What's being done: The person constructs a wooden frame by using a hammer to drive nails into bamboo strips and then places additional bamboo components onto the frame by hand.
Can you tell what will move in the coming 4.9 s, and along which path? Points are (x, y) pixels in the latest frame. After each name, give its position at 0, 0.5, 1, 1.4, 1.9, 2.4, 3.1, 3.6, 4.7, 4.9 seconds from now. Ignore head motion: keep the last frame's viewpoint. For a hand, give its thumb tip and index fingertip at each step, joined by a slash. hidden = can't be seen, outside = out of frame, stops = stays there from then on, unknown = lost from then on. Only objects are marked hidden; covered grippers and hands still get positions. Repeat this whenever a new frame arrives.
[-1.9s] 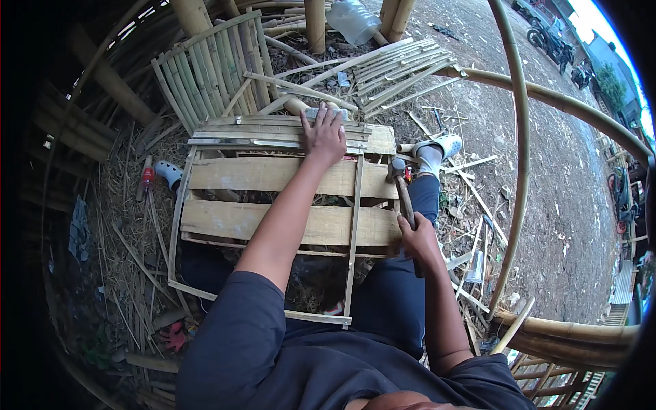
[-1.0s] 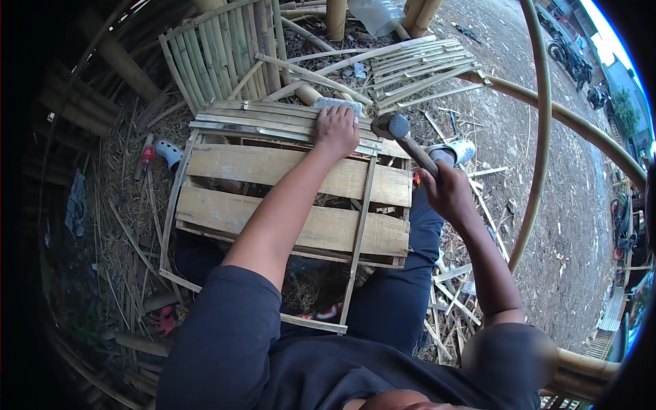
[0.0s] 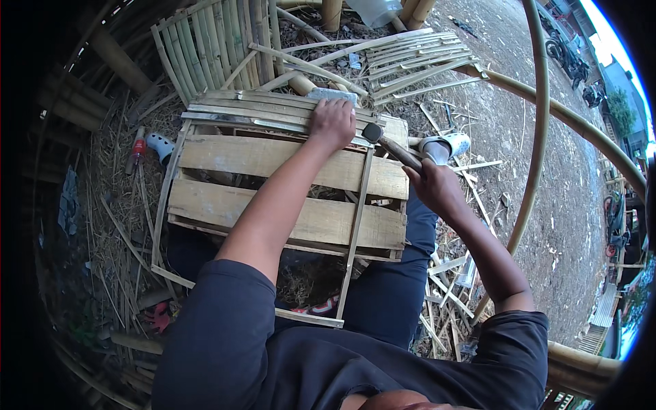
hammer with wooden handle: (398, 152) (404, 137) (395, 148) (396, 152) (395, 145) (409, 133) (400, 142) (411, 135) (383, 216) (386, 221)
left hand: (351, 114)/(348, 107) (352, 112)/(348, 106) (354, 111)/(352, 106) (353, 110)/(351, 102) (354, 115)/(352, 107) (354, 111)/(352, 103) (355, 114)/(353, 105) (353, 113)/(351, 105) (333, 107)/(333, 92) (334, 108)/(334, 95)
right hand: (406, 171)/(425, 176) (411, 164)/(429, 173) (403, 169)/(424, 175) (402, 165)/(421, 174) (407, 164)/(426, 173) (408, 157)/(425, 166) (407, 165)/(429, 176) (410, 156)/(429, 167) (378, 228)/(394, 237) (384, 173)/(401, 181)

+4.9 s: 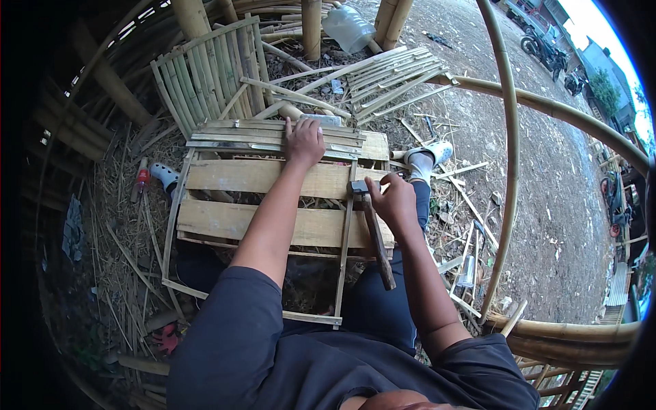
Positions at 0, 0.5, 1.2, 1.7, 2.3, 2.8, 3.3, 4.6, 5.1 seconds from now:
hammer with wooden handle: (373, 225) (373, 225) (373, 225) (373, 225) (374, 221) (386, 215) (382, 181) (379, 182) (396, 175)
right hand: (367, 181)/(384, 188) (351, 152)/(361, 157) (356, 151)/(366, 157) (361, 151)/(368, 156) (373, 231)/(404, 245) (396, 248)/(405, 254) (383, 214)/(388, 229) (383, 209)/(389, 234) (389, 208)/(390, 223)

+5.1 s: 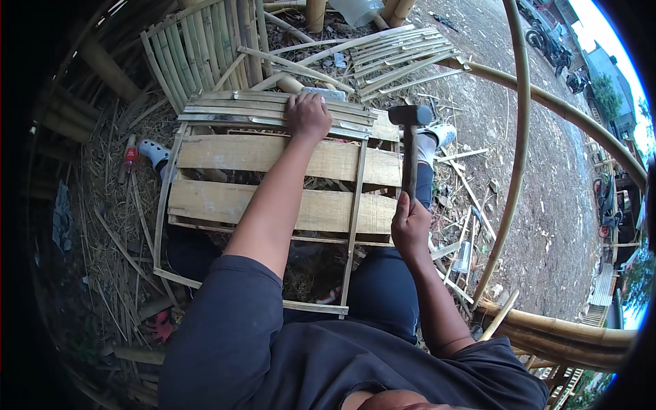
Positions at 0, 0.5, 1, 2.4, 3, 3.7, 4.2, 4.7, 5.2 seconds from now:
hammer with wooden handle: (410, 159) (409, 167) (381, 184) (371, 195) (370, 194) (372, 194) (411, 176) (390, 155) (413, 147)
left hand: (321, 97)/(320, 96) (320, 100)/(319, 95) (344, 134)/(350, 125) (354, 128)/(349, 125) (356, 135)/(356, 130) (330, 109)/(333, 94) (331, 102)/(324, 93) (332, 103)/(325, 99) (333, 104)/(326, 99)
right hand: (400, 192)/(398, 207) (410, 201)/(414, 224) (384, 218)/(392, 232) (376, 227)/(386, 238) (375, 227)/(386, 238) (376, 229)/(389, 239) (410, 204)/(413, 223) (402, 181)/(411, 190) (415, 171)/(420, 179)

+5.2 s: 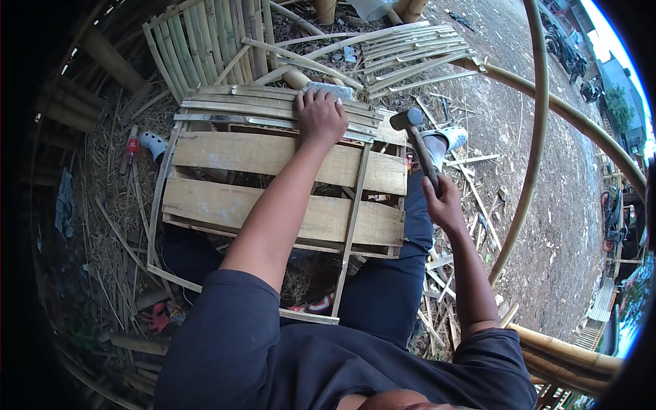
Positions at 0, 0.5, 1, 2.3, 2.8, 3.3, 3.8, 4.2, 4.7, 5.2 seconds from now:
hammer with wooden handle: (421, 152) (407, 158) (424, 153) (416, 157) (404, 158) (425, 152) (409, 157) (406, 158) (410, 149) (411, 142)
right hand: (422, 180)/(426, 188) (415, 179)/(427, 183) (424, 176)/(433, 174) (421, 179)/(433, 180) (415, 181)/(429, 181) (421, 176)/(434, 177) (418, 182)/(431, 187) (417, 179)/(428, 184) (418, 173)/(430, 182) (419, 167)/(434, 177)

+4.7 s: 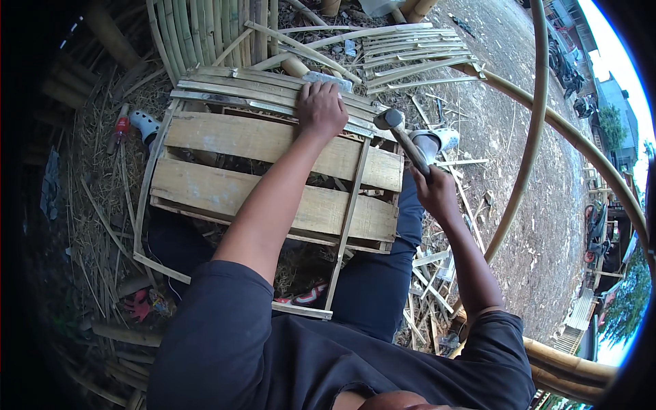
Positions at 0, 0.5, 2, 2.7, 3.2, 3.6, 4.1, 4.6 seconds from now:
hammer with wooden handle: (408, 147) (410, 140) (438, 143) (399, 163) (407, 193) (402, 194) (382, 209) (380, 223)
left hand: (339, 94)/(336, 86) (338, 98)/(334, 90) (337, 97)/(335, 86) (339, 97)/(338, 86) (336, 91)/(336, 78) (222, 133)/(217, 111) (164, 188)/(146, 177) (158, 188)/(155, 181)
right hand: (414, 170)/(425, 180) (417, 164)/(430, 176) (433, 169)/(440, 180) (405, 183)/(419, 194) (400, 216)/(403, 232) (386, 217)/(392, 227) (372, 231)/(388, 236) (352, 226)/(363, 236)

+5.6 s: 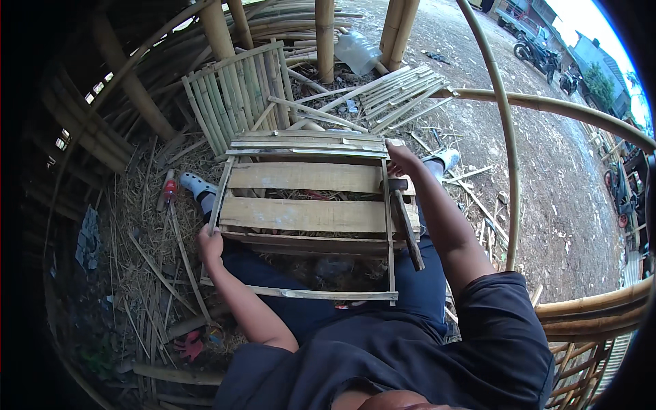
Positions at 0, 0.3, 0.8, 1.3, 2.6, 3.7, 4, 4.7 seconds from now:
rectangular bamboo frame with a few slats: (308, 145) (312, 143) (305, 130) (304, 126) (258, 70) (266, 62) (249, 63) (273, 63)
left hand: (215, 227)/(211, 223) (224, 223)/(221, 220) (223, 223)/(223, 223) (216, 230)/(216, 227) (206, 232)/(205, 228) outside outside outside
right hand: (384, 141)/(387, 162) (379, 144)/(389, 157) (373, 119)/(380, 129) (378, 114)/(385, 124) (382, 52)/(350, 56) (317, 73)/(325, 69) (334, 128)/(359, 113) (335, 222)/(338, 219)

